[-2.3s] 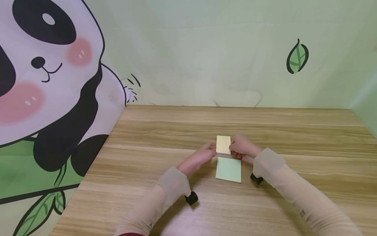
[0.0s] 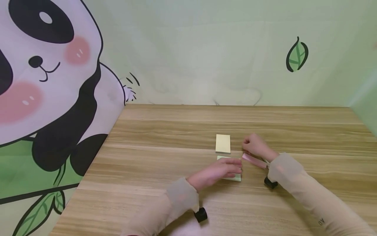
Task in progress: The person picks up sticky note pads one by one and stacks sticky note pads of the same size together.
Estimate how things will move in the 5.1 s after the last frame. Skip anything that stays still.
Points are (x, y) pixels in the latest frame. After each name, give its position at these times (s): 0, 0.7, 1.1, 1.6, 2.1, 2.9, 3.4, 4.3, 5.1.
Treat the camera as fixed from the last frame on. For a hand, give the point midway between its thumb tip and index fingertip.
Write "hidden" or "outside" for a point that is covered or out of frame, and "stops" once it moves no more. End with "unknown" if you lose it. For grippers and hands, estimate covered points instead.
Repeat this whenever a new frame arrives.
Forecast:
left hand: (235, 162) (246, 164) (247, 162) (253, 157) (251, 153) (243, 158) (242, 157) (242, 155) (241, 153)
right hand: (238, 146) (244, 147) (245, 148) (246, 149) stops

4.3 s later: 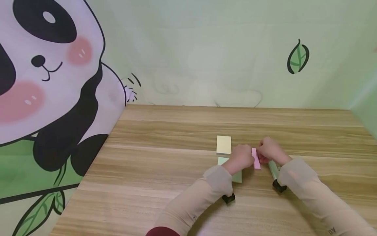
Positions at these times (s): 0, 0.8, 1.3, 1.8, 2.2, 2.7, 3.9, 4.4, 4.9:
left hand: (243, 156) (242, 154) (243, 156) (243, 155) (250, 161) (258, 168) (262, 172) stops
right hand: (251, 149) (250, 150) (250, 150) (251, 149) (259, 149) (267, 155) (266, 158) stops

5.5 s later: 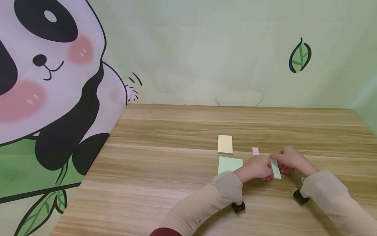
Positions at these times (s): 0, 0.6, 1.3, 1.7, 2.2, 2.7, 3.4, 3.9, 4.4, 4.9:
narrow pale green sticky note pad: (275, 167) (275, 168) (275, 169) (274, 166) (265, 160) (259, 159) (257, 158) stops
left hand: (262, 172) (260, 180) (258, 185) (259, 187) (259, 190) (253, 188) (243, 177) (243, 177) (245, 173) (248, 152)
right hand: (265, 157) (264, 157) (264, 158) (263, 155) (256, 150) (251, 149) (250, 148) (249, 148) (251, 145) (253, 146)

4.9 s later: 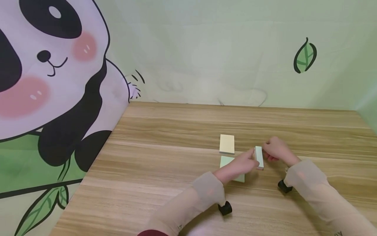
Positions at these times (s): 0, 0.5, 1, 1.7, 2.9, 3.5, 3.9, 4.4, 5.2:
left hand: (250, 152) (252, 153) (252, 152) (252, 155) (253, 159) (252, 161) (253, 162) (253, 158) (257, 179)
right hand: (255, 146) (255, 148) (255, 149) (254, 153) (255, 158) (255, 162) (256, 165) (259, 154) (252, 143)

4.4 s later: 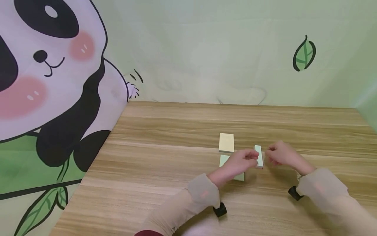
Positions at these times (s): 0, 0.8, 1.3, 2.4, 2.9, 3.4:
left hand: (252, 156) (257, 178) (257, 177) (247, 162) (253, 166) (251, 170)
right hand: (258, 153) (251, 142) (249, 143) (259, 146) (253, 145) (253, 146)

